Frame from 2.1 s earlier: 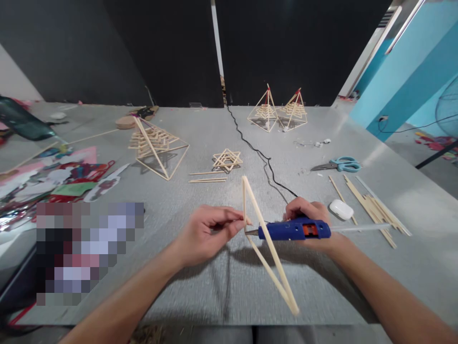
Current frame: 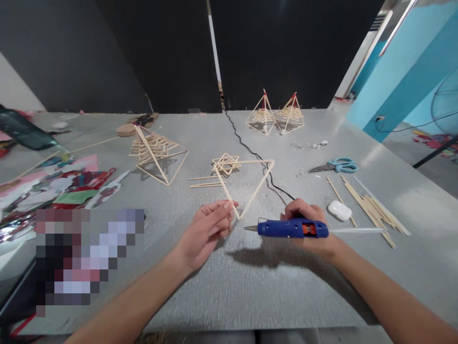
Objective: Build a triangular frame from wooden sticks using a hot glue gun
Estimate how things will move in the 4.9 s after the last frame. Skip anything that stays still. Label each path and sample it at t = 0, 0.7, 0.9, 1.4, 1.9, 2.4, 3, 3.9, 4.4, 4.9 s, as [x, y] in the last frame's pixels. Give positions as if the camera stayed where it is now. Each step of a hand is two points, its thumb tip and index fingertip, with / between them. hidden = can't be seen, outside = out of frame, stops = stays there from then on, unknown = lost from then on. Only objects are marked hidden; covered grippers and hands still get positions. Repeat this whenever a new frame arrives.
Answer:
wooden stick triangle frame: [242, 181] [244, 199] [245, 200] [247, 195] [249, 190] [248, 188] [244, 186] [246, 185] [238, 191] [238, 185]
blue hot glue gun: [292, 228] [289, 230] [290, 229] [293, 225] [291, 228] [293, 227] [293, 226] [294, 226] [294, 219] [301, 208]
left hand: [236, 203]/[237, 212] [243, 210]/[238, 225] [243, 210]/[238, 225] [241, 210]/[240, 222] [240, 210]/[241, 221] [239, 211]/[240, 222] [237, 214]/[241, 219] [238, 209]/[239, 219] [236, 206]/[237, 215] [236, 203]/[237, 212]
right hand: [288, 232]/[289, 223] [287, 233]/[287, 224] [287, 233]/[286, 224] [286, 227]/[289, 222] [286, 230]/[288, 223] [288, 229]/[289, 222] [286, 226]/[290, 222] [286, 228]/[290, 222] [283, 220]/[291, 217] [281, 214]/[292, 213]

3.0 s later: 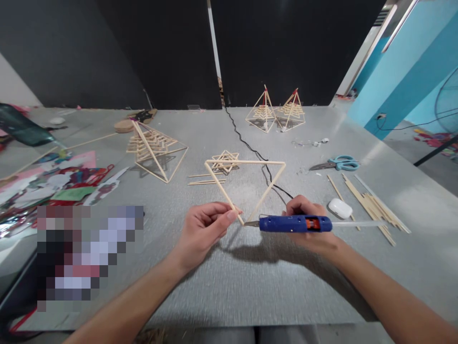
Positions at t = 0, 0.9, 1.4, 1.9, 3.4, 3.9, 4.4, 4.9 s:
wooden stick triangle frame: [245, 183] [246, 182] [239, 188] [239, 182] [262, 198] [263, 194] [261, 193] [250, 185]
blue hot glue gun: [294, 224] [294, 224] [295, 217] [302, 205] [313, 181] [314, 182] [305, 191] [292, 185]
left hand: [238, 212]/[241, 217] [239, 207]/[239, 217] [237, 203]/[237, 213] [236, 201]/[237, 209] [256, 216]/[256, 220] [258, 217]/[259, 223] [257, 217]/[257, 225] [248, 213]/[250, 217]
right hand: [286, 224]/[291, 220] [286, 225]/[291, 220] [284, 218]/[291, 215] [282, 212]/[292, 211] [287, 193]/[290, 187] [287, 194]/[290, 190] [279, 202]/[283, 196] [282, 198]/[283, 193]

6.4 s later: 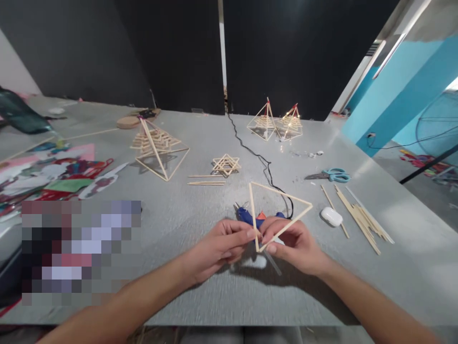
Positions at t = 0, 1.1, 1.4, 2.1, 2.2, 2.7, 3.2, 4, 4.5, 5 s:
wooden stick triangle frame: [273, 213] [274, 215] [274, 214] [275, 215] [276, 215] [269, 203] [255, 197] [263, 202] [256, 195] [251, 196]
blue hot glue gun: [253, 220] [253, 220] [253, 220] [253, 220] [253, 220] [253, 220] [257, 225] [287, 224] [319, 223] [314, 225]
left hand: [260, 232]/[254, 248] [260, 231]/[252, 248] [261, 231]/[255, 247] [260, 229]/[257, 245] [260, 230]/[256, 246] [256, 223]/[254, 237] [246, 212]/[248, 218] [246, 224]/[243, 228] [241, 222]/[245, 223] [241, 221]/[245, 224]
right hand: [263, 252]/[262, 247] [263, 249]/[260, 249] [263, 249]/[260, 249] [263, 250]/[258, 249] [262, 251]/[259, 249] [268, 231]/[260, 229] [274, 230]/[257, 218] unknown

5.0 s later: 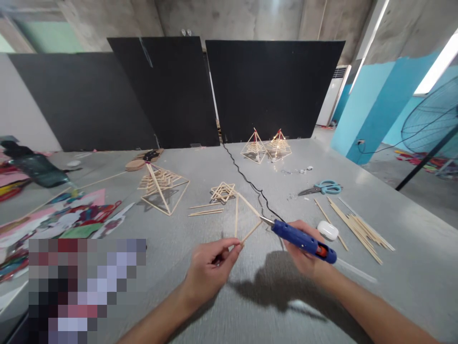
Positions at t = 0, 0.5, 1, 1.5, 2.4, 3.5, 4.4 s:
wooden stick triangle frame: [245, 220] [256, 224] [249, 221] [247, 220] [246, 221] [251, 223] [256, 226]
left hand: [238, 246]/[242, 248] [238, 247]/[242, 249] [236, 246]/[241, 249] [236, 246]/[241, 248] [236, 246]/[241, 248] [238, 247]/[243, 250] [244, 251]/[246, 258]
right hand: [282, 237]/[283, 239] [283, 236]/[286, 240] [281, 242]/[288, 245] [281, 243]/[288, 249] [280, 242]/[289, 250] [282, 245]/[286, 248] [278, 247]/[283, 247]

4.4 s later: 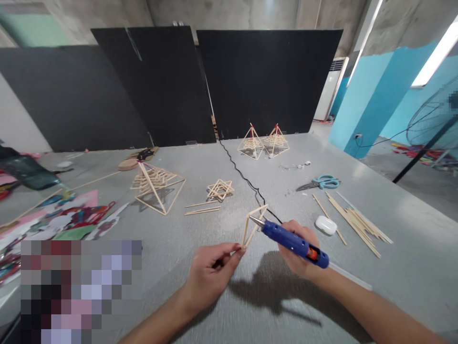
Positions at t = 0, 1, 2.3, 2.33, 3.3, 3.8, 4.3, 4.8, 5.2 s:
wooden stick triangle frame: [253, 224] [250, 223] [242, 219] [241, 219] [242, 217] [253, 223] [254, 223] [252, 224] [245, 237]
blue hot glue gun: [294, 243] [293, 234] [293, 240] [292, 240] [291, 238] [291, 237] [288, 236] [297, 238] [315, 205]
left hand: [241, 250]/[243, 257] [238, 244]/[240, 251] [240, 247]/[241, 255] [240, 248]/[241, 255] [240, 246]/[241, 253] [239, 247]/[243, 253] [240, 248]/[243, 252] [237, 240]/[239, 244] [240, 238]/[242, 243]
right hand: [276, 245]/[281, 245] [279, 233]/[279, 233] [277, 238]/[277, 238] [277, 238]/[277, 238] unknown

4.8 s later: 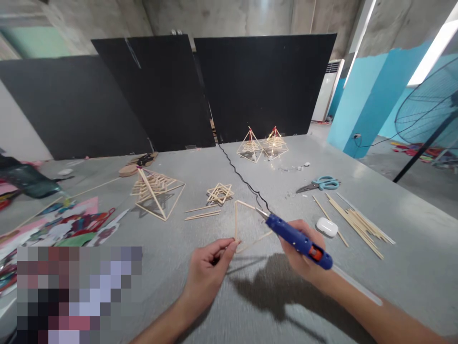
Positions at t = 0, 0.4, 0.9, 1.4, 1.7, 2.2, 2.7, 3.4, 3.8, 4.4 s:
wooden stick triangle frame: [252, 227] [245, 242] [226, 251] [230, 254] [231, 255] [229, 254] [227, 254] [238, 261] [265, 255] [262, 262]
blue hot glue gun: [298, 241] [314, 207] [289, 233] [285, 233] [285, 234] [283, 234] [287, 231] [282, 238] [285, 238] [285, 240]
left hand: [237, 244]/[240, 249] [240, 242]/[243, 248] [245, 253]/[250, 260] [247, 254]/[250, 263] [247, 253]/[252, 263] [248, 254]/[251, 264] [247, 255]/[250, 265] [249, 255]/[252, 267] [250, 256]/[255, 266] [251, 258]/[256, 270]
right hand: [280, 238]/[284, 238] [292, 207]/[299, 223] [276, 235]/[280, 238] [274, 237]/[278, 240] [275, 238]/[278, 239] [275, 239]/[281, 239] [275, 236]/[280, 238] [273, 242]/[278, 240] [272, 242]/[275, 242] [270, 244]/[271, 242]

